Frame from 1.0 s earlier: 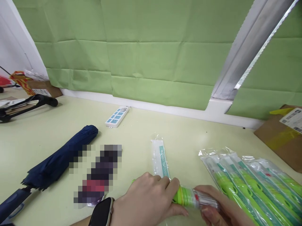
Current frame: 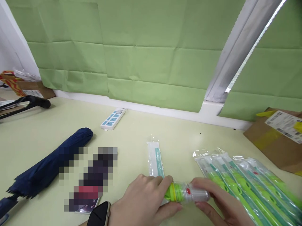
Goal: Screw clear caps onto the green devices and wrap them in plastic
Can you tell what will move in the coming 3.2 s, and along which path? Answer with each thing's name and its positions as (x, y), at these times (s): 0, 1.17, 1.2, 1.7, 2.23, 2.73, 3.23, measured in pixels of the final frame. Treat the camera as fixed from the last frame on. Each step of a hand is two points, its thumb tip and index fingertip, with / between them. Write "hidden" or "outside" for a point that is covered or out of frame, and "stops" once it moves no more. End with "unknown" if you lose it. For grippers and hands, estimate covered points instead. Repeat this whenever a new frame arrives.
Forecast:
clear dome cap: (197, 194) (211, 192) (216, 190) (206, 178) (199, 180) stops
white insert with red button: (193, 193) (195, 191) (195, 191) (189, 183) (190, 186) (203, 195) (191, 189)
left hand: (178, 208)/(169, 188) (177, 203)/(175, 186) (177, 201)/(175, 185) (174, 195)/(178, 174) (175, 199)/(183, 180) (180, 202)/(184, 182) (176, 198)/(177, 174)
right hand: (197, 199)/(192, 187) (209, 195)/(209, 180) (211, 191)/(210, 177) (201, 180)/(200, 167) (196, 186)/(195, 167) (207, 200)/(206, 195) (191, 192)/(189, 187)

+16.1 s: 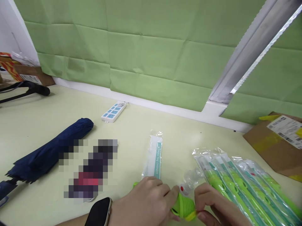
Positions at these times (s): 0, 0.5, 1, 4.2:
green ribbed device: (165, 198) (167, 190) (172, 196) (161, 207)
left hand: (179, 215)/(178, 190) (173, 203)/(175, 205) (183, 205)/(187, 184) (186, 221)/(172, 223)

